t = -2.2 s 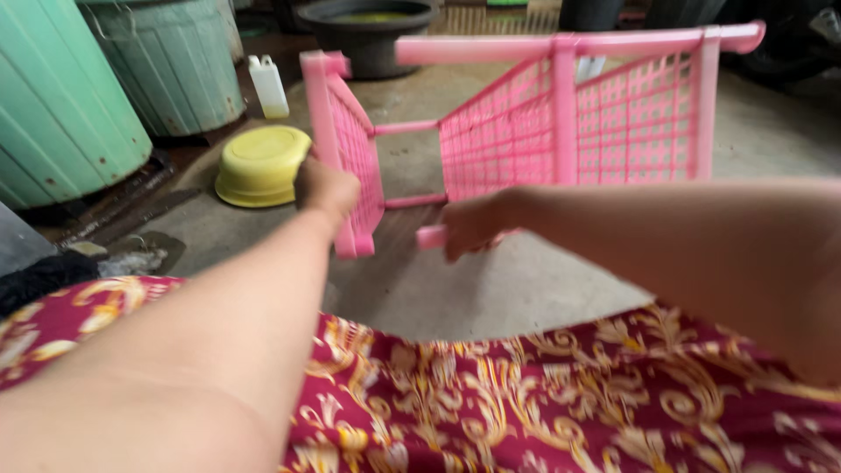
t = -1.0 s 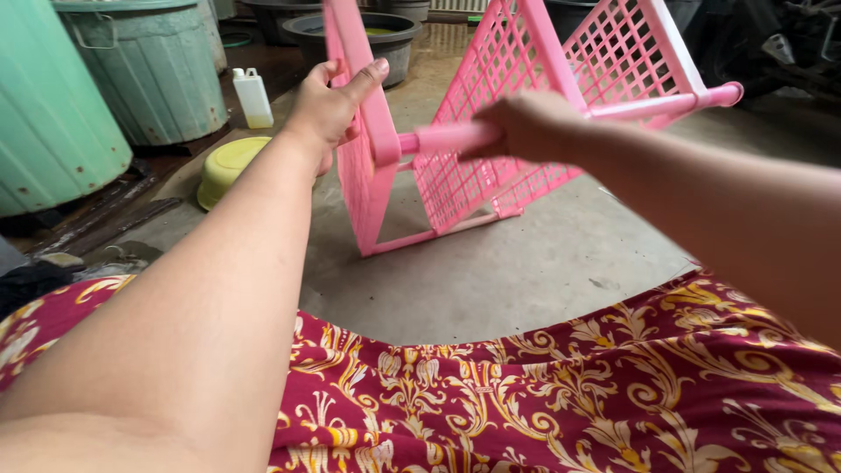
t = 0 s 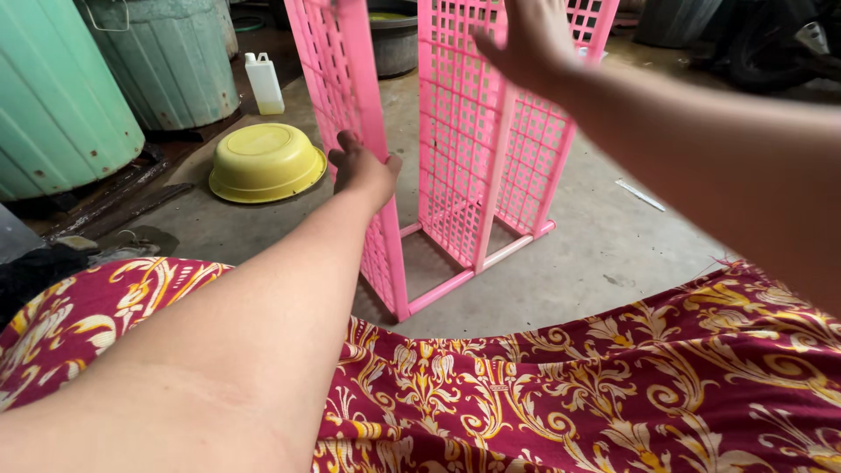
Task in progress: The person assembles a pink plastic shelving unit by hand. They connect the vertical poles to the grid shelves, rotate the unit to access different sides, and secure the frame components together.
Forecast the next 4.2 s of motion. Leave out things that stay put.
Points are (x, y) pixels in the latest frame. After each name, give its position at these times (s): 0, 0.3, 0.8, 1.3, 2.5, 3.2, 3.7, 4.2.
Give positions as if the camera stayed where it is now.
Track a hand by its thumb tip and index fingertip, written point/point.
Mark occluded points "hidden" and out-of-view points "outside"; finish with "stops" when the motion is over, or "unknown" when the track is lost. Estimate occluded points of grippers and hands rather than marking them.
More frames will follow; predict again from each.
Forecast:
pink plastic shelving unit: (493, 145) (501, 138) (507, 154) (467, 153) (482, 186) (494, 196) (506, 189) (537, 178)
pink grid shelf panel: (355, 138) (369, 142) (377, 174) (364, 194) (353, 221) (362, 221) (372, 210) (405, 169)
pink plastic pole: (410, 230) hidden hidden hidden hidden (478, 326) (466, 323) (490, 279)
left hand: (396, 163)/(353, 137) (413, 146)/(365, 116) (417, 87)/(353, 68) (385, 100)/(314, 93) (415, 274)/(403, 274) (404, 270)/(377, 246) (407, 250)/(393, 233) (446, 135)/(442, 144)
right hand: (482, 56)/outside (472, 251)/(457, 208) (477, 338)/(449, 287) (486, 354)/(483, 334) (428, 325)/(438, 305) (407, 307)/(420, 289) (421, 283)/(428, 261) (431, 300)/(436, 283)

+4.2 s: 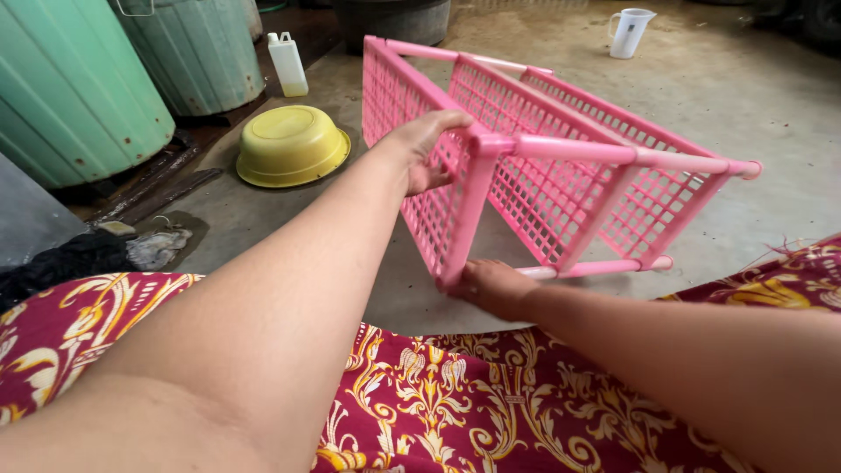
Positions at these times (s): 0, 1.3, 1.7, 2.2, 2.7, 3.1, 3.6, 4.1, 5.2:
pink plastic shelving unit: (565, 164) (577, 123) (579, 118) (576, 116) (579, 115) (583, 119) (588, 109) (586, 105) (607, 131)
pink grid shelf panel: (420, 158) (390, 135) (387, 130) (383, 130) (382, 133) (383, 130) (382, 130) (384, 125) (283, 175)
pink plastic pole: (513, 273) (499, 218) (489, 210) (492, 212) (496, 215) (498, 216) hidden hidden (553, 239)
left hand: (463, 120)/(460, 130) (421, 195)/(384, 137) (418, 193)/(393, 137) (419, 195)/(393, 139) (419, 199)/(398, 150) (415, 197)/(397, 147) (416, 195)/(395, 145) (422, 189)/(399, 139) (329, 182)/(350, 193)
right hand: (450, 295)/(456, 277) (413, 244)/(437, 236) (410, 241)/(441, 236) (422, 246)/(441, 240) (431, 251)/(440, 245) (423, 236)/(434, 241) (427, 248)/(438, 241) (431, 246)/(442, 238) (471, 255)/(487, 259)

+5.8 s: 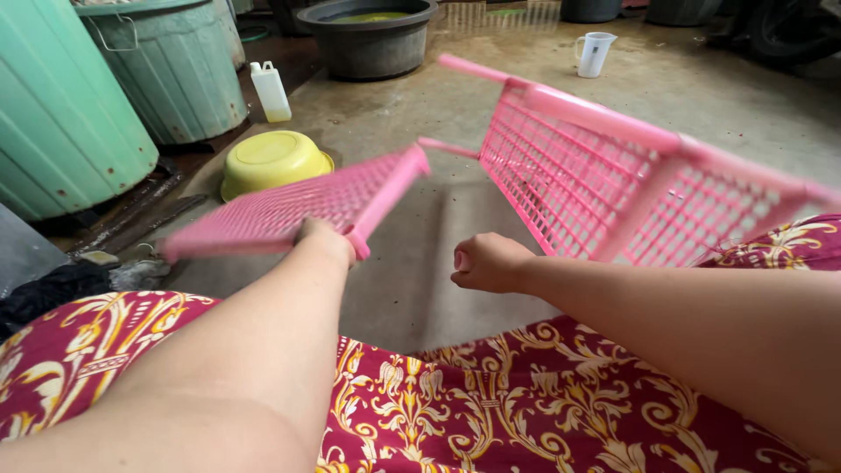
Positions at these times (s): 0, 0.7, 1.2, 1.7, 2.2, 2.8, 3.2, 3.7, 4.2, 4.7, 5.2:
pink plastic shelving unit: (618, 184) (604, 152) (601, 158) (602, 126) (520, 185) (496, 198) (486, 193) (491, 195) (481, 187) stops
pink grid shelf panel: (302, 208) (340, 204) (337, 239) stops
pink plastic pole: (513, 265) (531, 253) (528, 254) (520, 205) (537, 102) (498, 127) (553, 108) (564, 134) (578, 139) (578, 134) (564, 132)
left hand: (325, 214)/(322, 222) (323, 254)/(317, 244) (365, 282)/(357, 272) (468, 255)/(465, 231) (519, 229)/(474, 173) (470, 229)/(464, 226) (467, 174)/(467, 168) (503, 222)/(490, 218) (508, 224)/(499, 239) (504, 224)/(499, 236) (497, 224)/(495, 234)
right hand: (457, 278)/(468, 272) (463, 285)/(476, 280) (466, 286)/(475, 283) (445, 216)/(462, 217) outside/(533, 23) (515, 19)/(517, 45) outside/(638, 31) (549, 81)/(561, 127) (569, 99)/(580, 132) (546, 104)/(578, 134) (538, 92)/(558, 130)

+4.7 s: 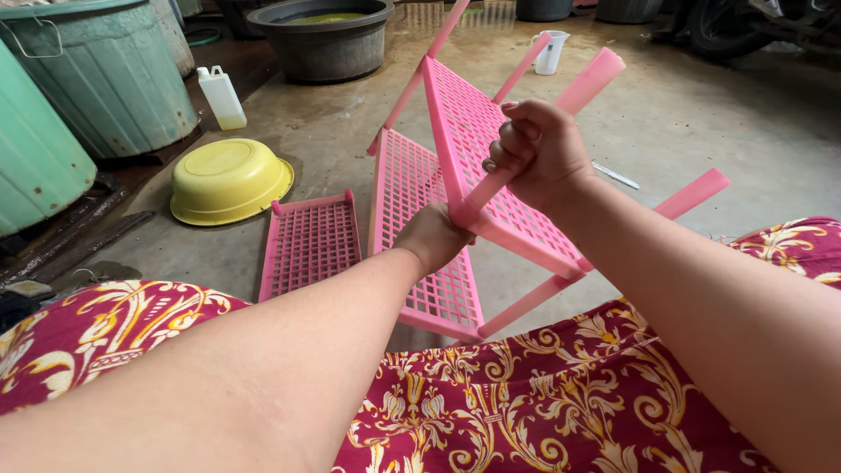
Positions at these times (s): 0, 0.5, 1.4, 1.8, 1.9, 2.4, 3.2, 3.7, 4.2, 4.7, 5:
pink plastic shelving unit: (453, 191) (448, 191) (448, 187) (410, 176) (406, 177) (414, 193) (409, 186) (407, 183) (407, 185) (411, 188) (416, 184)
pink plastic pole: (541, 134) (528, 132) (565, 133) (544, 125) (538, 123) (548, 133) (542, 136) (534, 147) (528, 157) (547, 147) (560, 137)
left hand: (474, 226)/(469, 238) (468, 226)/(466, 236) (476, 211)/(471, 217) (487, 204)/(473, 214) (486, 204)/(473, 215) (476, 216)/(475, 218) (484, 212)/(478, 226) (480, 212)/(470, 220) (484, 213)/(474, 217) (492, 152)/(492, 201) (485, 162)/(489, 203)
right hand: (510, 105)/(542, 135) (501, 93)/(523, 131) (535, 108)/(525, 140) (505, 118)/(522, 138) (502, 115)/(523, 137) (535, 112)/(576, 54) (506, 193)/(530, 175) (524, 184)/(541, 166) (529, 183)/(543, 163) (532, 184)/(554, 160) (543, 180)/(571, 154)

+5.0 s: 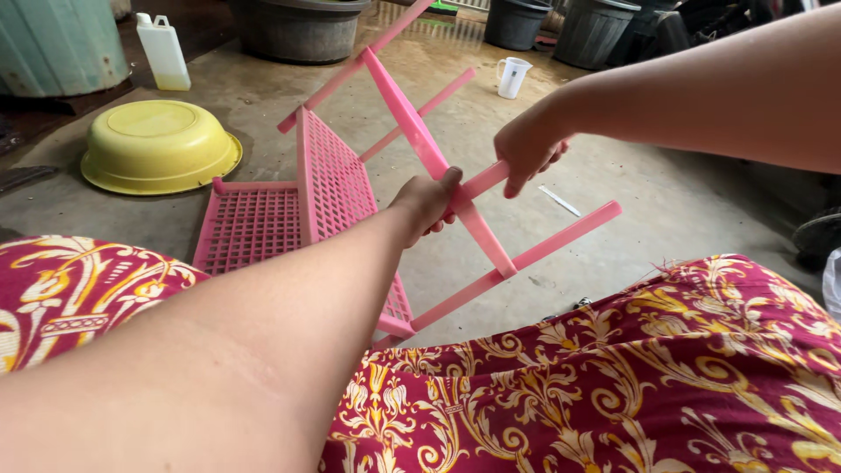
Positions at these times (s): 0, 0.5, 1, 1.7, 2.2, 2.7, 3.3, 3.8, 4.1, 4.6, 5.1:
pink plastic shelving unit: (388, 184) (377, 181) (382, 175) (384, 179) (394, 182) (395, 182) (397, 181) (400, 180) (404, 182) (411, 181) (425, 186)
pink plastic pole: (528, 158) (532, 143) (536, 142) (526, 152) (531, 165) (531, 161) (535, 154) (565, 107) (584, 132) (519, 206) (510, 209)
left hand: (459, 171)/(457, 212) (452, 168)/(455, 210) (456, 169)/(450, 215) (454, 170)/(455, 213) (461, 173)/(461, 214) (463, 172)/(461, 215) (459, 173)/(458, 215) (459, 173)/(458, 212) (457, 173)/(450, 212) (441, 172)/(452, 216) (409, 207)/(405, 223)
right hand: (509, 196)/(536, 175) (509, 177)/(528, 170) (524, 197)/(535, 156) (511, 191)/(532, 175) (502, 204)/(528, 190) (507, 208)/(534, 186) (517, 195)/(538, 177) (552, 134)/(576, 131) (543, 158)/(578, 160) (515, 199)/(499, 198) (499, 193)/(481, 201)

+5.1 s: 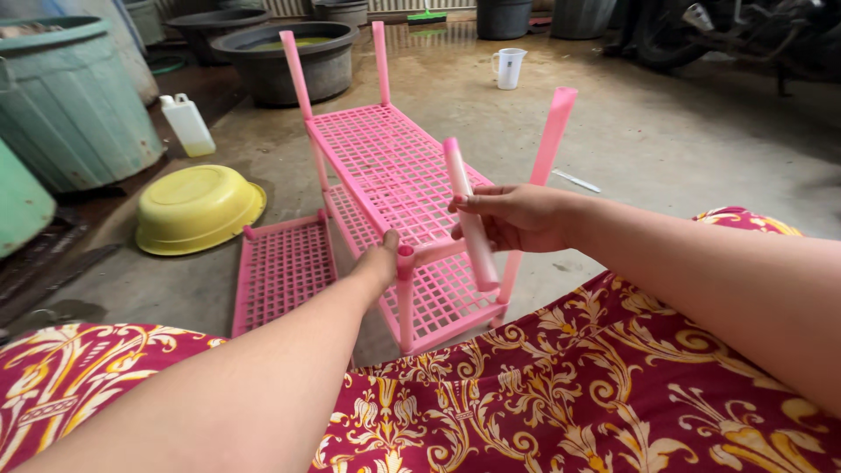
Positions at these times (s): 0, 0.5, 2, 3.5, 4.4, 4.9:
pink plastic shelving unit: (401, 204) (427, 205) (415, 214) (424, 204) (425, 201) (421, 197)
pink plastic pole: (470, 214) (400, 195) (356, 354) hidden hidden hidden
left hand: (395, 225)/(397, 240) (380, 223)/(391, 232) (352, 175)/(334, 154) (458, 267)/(488, 217) (455, 266)/(487, 218) (449, 259)/(485, 212)
right hand: (463, 199)/(451, 210) (453, 195)/(452, 206) (504, 192)/(506, 196) (517, 143)/(524, 170) (517, 140)/(539, 169) (510, 147)/(528, 160)

